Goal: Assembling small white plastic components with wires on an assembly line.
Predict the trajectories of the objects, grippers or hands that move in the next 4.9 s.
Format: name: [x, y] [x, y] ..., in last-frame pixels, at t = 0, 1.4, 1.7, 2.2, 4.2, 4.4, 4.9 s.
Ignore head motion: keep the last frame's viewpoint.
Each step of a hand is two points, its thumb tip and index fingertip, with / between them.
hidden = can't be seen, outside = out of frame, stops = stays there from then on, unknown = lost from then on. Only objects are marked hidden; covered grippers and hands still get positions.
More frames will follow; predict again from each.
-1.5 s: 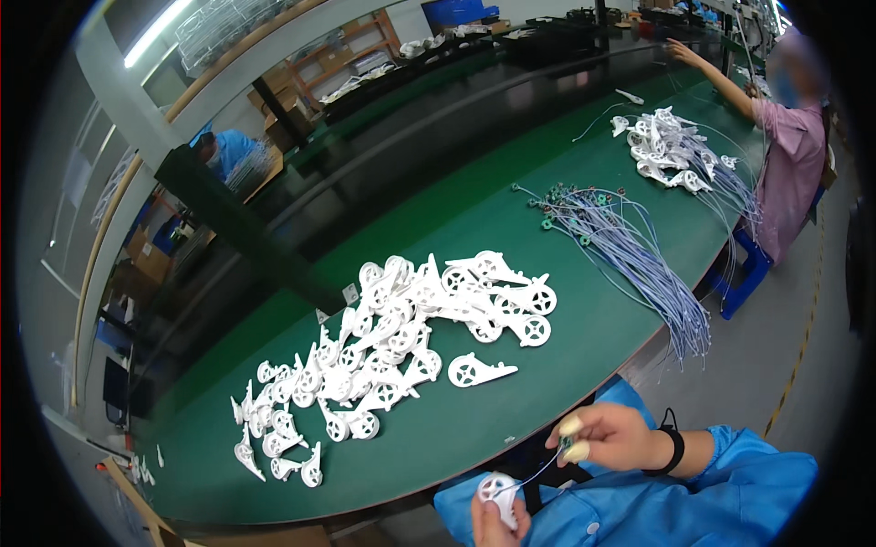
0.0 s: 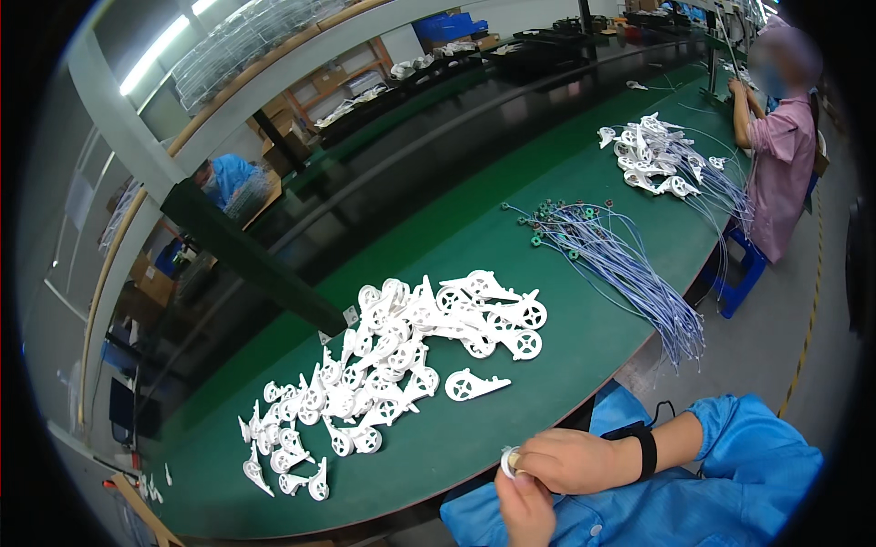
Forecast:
white plastic wheel-shaped housing: [509, 464] [445, 254] [585, 104] stops
thin blue wire with ring board: [512, 453] [473, 419] [551, 121] [551, 121] [551, 121] [551, 121] hidden
white plastic wheel-shaped housing: [471, 386] [471, 386] [471, 386] [470, 391] [616, 401] [634, 380] [555, 434]
thin blue wire with ring board: hidden hidden hidden [619, 246] [743, 191] [731, 201] [698, 357]
left hand: [521, 478]/[513, 460] [419, 513]/[415, 483] [447, 467]/[441, 452] [477, 401]/[457, 392] [607, 388]/[626, 390] [629, 366]/[641, 362] [559, 445]/[543, 429]
right hand: [533, 477]/[520, 467] [472, 259]/[453, 247] [605, 193]/[600, 197] [582, 204]/[586, 201] [799, 168]/[787, 163] [822, 168]/[808, 162] [767, 250]/[752, 246]

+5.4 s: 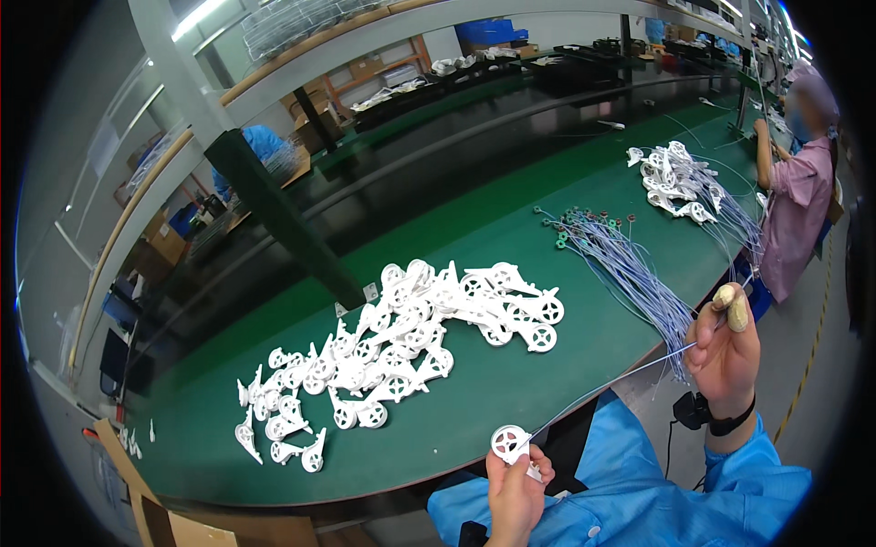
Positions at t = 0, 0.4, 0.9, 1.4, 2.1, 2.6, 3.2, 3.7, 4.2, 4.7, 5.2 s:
white plastic wheel-shaped housing: [513, 447] [517, 447] [465, 492] [431, 503] [497, 499] [531, 460] [531, 450] [529, 450] [529, 446] [522, 442] [528, 449]
thin blue wire with ring board: [643, 366] [661, 428] [583, 508] [543, 476] [551, 451] [543, 450] [538, 448] [535, 448] [537, 444] [526, 438] [527, 442]
left hand: [526, 457]/[515, 440] [520, 449]/[523, 444] [466, 504]/[451, 487] [441, 516]/[428, 500] [489, 506]/[505, 510] [513, 473]/[526, 452] [517, 465]/[524, 448] [511, 464]/[523, 448] [529, 466]/[522, 449] [504, 459]/[518, 446] [492, 460]/[529, 456]
right hand: [740, 295]/[719, 293] [777, 348]/[760, 355] [630, 458]/[604, 467] [601, 442]/[580, 445] [569, 423]/[555, 410] [549, 469]/[536, 455] [548, 463]/[535, 452] [539, 466]/[529, 453] [542, 461]/[533, 455] [533, 459]/[524, 451] [528, 451]/[510, 436]

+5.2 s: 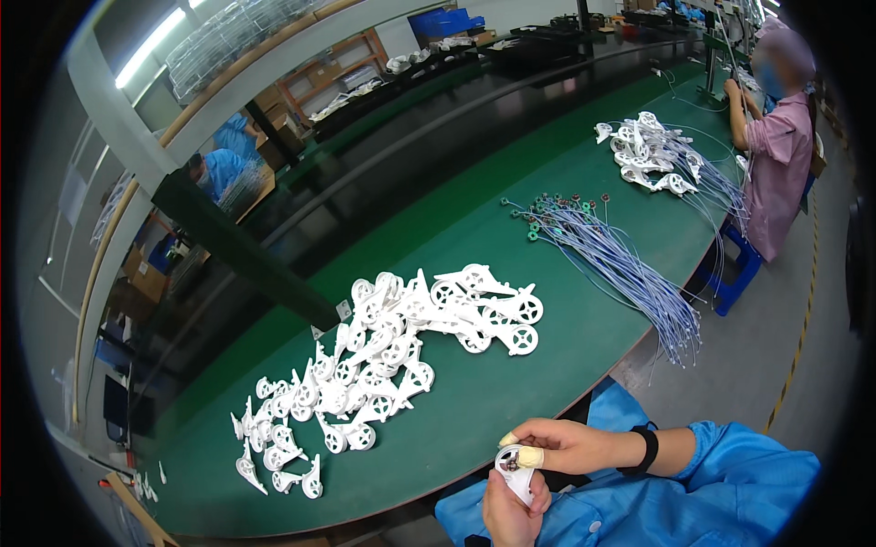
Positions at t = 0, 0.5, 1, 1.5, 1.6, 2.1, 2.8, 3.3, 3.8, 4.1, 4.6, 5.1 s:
white plastic wheel-shaped housing: [515, 469] [522, 471] [476, 475] [494, 476] [488, 481] [382, 214] [484, 82] stops
thin blue wire with ring board: [512, 464] [522, 467] [480, 470] [490, 463] [484, 467] [405, 388] [446, 105] stops
white plastic wheel-shaped housing: [516, 338] [516, 338] [516, 338] [516, 338] [516, 338] [516, 338] [516, 338] [518, 341] [521, 343] [519, 345] [525, 347] [496, 435]
thin blue wire with ring board: hidden hidden hidden hidden hidden hidden hidden [608, 242] [603, 236] [589, 155] [628, 169] [627, 342]
left hand: [487, 472]/[524, 464] [502, 469]/[523, 458] [482, 468]/[506, 451] [480, 460]/[521, 464] [470, 463]/[513, 464] [369, 518]/[375, 481] [514, 357]/[505, 340] [525, 356]/[513, 348] [535, 366]/[516, 352] [533, 367]/[518, 349] [532, 346]/[523, 336] [462, 427]/[497, 422]
right hand: [521, 460]/[502, 446] [522, 466]/[506, 455] [511, 471]/[499, 451] [521, 461]/[500, 454] [515, 459]/[490, 452] [407, 232]/[418, 208] [571, 225]/[578, 221] [573, 209]/[575, 213] [570, 194]/[570, 199] [588, 108]/[586, 110] [714, 62]/[705, 63] [730, 232]/[713, 226]

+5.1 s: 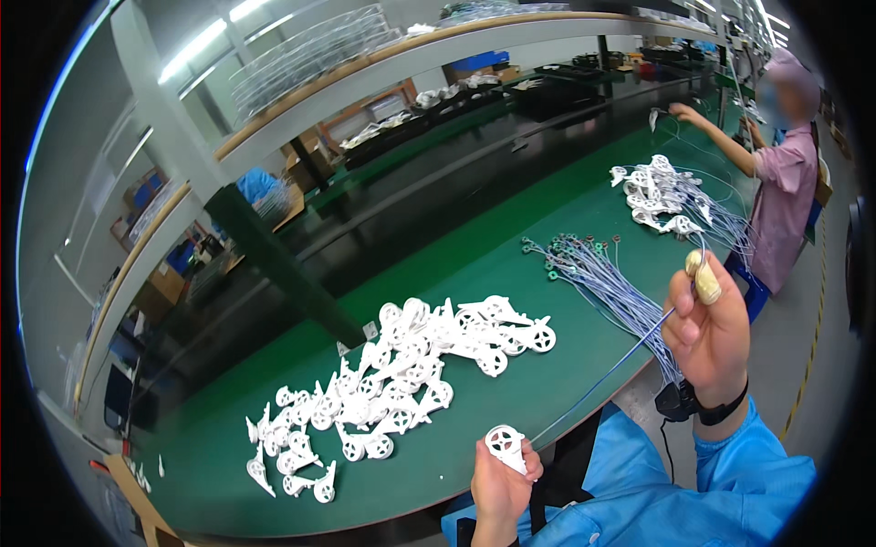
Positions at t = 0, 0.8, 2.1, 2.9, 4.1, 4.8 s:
white plastic wheel-shaped housing: [506, 447] [487, 523] [528, 457] [519, 463] [518, 472] [541, 168]
thin blue wire with ring board: [623, 360] [522, 476] [533, 456] [524, 459] [516, 464] [500, 206]
left hand: [475, 441]/[507, 437] [484, 546]/[502, 544] [531, 477]/[530, 456] [532, 476]/[518, 464] [493, 477]/[526, 473] [429, 468]/[438, 455]
right hand: [712, 266]/[697, 262] [555, 422]/[542, 411] [548, 469]/[537, 456] [535, 475]/[526, 468] [530, 467]/[512, 444] [546, 224]/[551, 215]

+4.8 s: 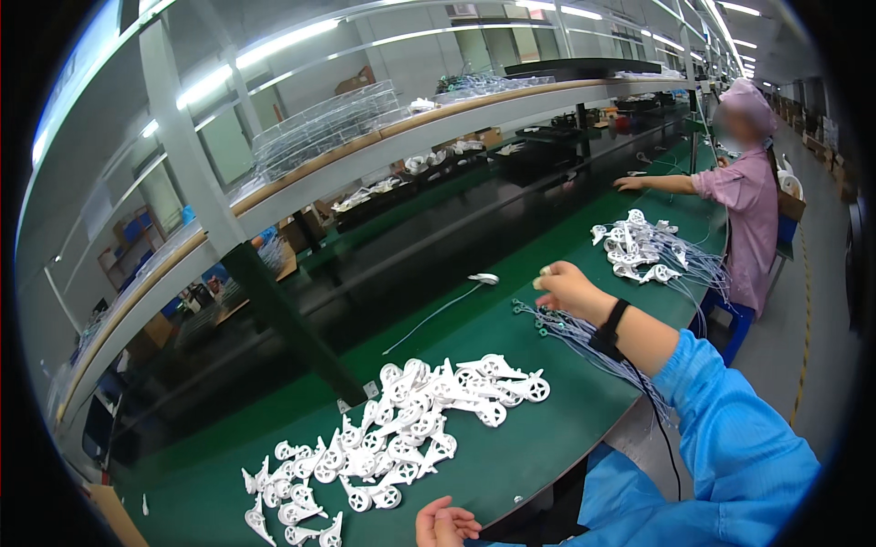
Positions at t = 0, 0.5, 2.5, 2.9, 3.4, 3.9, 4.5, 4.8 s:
white plastic wheel-shaped housing: [486, 410] [484, 407] [544, 481] [510, 484] [513, 498] [511, 504] [502, 512] [500, 529]
thin blue wire with ring board: hidden [612, 361] [621, 289] [595, 360] [586, 413] [602, 412] [627, 459] [589, 539]
left hand: [439, 510]/[446, 499] [489, 415]/[480, 400] [541, 490]/[534, 474] [519, 498]/[510, 486] [517, 502]/[514, 484] [522, 515]/[512, 492] [512, 511]/[512, 503] [511, 537]/[502, 520]
right hand: [536, 283]/[539, 275] [592, 344]/[599, 339] [649, 241]/[640, 235] [641, 292]/[626, 287] [653, 331]/[639, 324] [668, 327]/[656, 324] [715, 400]/[708, 388] [620, 471]/[610, 469]

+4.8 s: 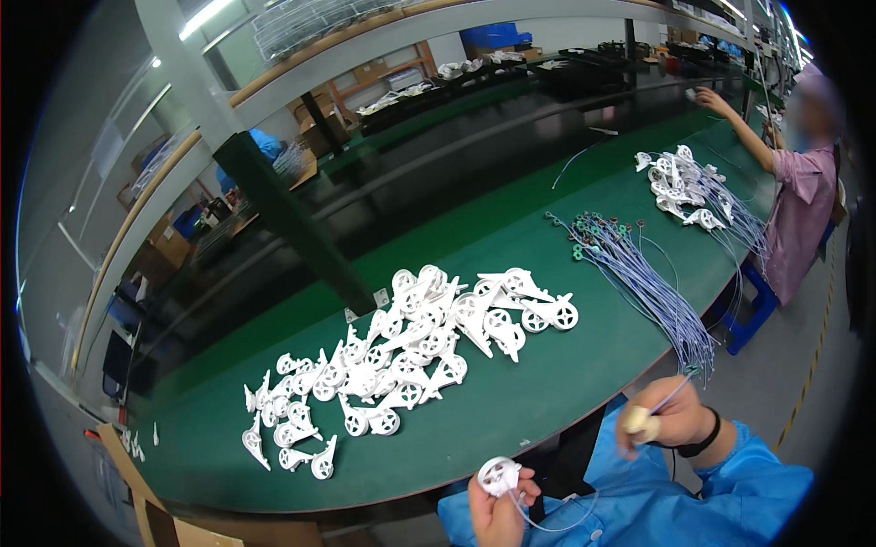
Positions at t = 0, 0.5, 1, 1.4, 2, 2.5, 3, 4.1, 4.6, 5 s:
white plastic wheel-shaped housing: [500, 479] [493, 533] [495, 500] [536, 463] [534, 458] [531, 456] [528, 460] [515, 460] stops
thin blue wire with ring board: [591, 509] [505, 518] [526, 468] [541, 463] [537, 457] [536, 455] [534, 457] [517, 458] stops
left hand: [509, 488]/[504, 467] [506, 532]/[512, 528] [500, 501]/[504, 497] [517, 468]/[532, 449] [525, 464]/[545, 450] [537, 468]/[527, 449] [540, 472]/[525, 453] [498, 471]/[521, 462] [517, 474]/[521, 461] [516, 469]/[514, 457]
right hand: [642, 437]/[632, 432] [525, 513]/[506, 512] [560, 444]/[550, 415] [554, 472]/[543, 460] [556, 465]/[543, 449] [548, 462]/[541, 453] [548, 459]/[536, 455] [539, 471]/[525, 455] [533, 472]/[525, 463] [527, 473]/[522, 464]

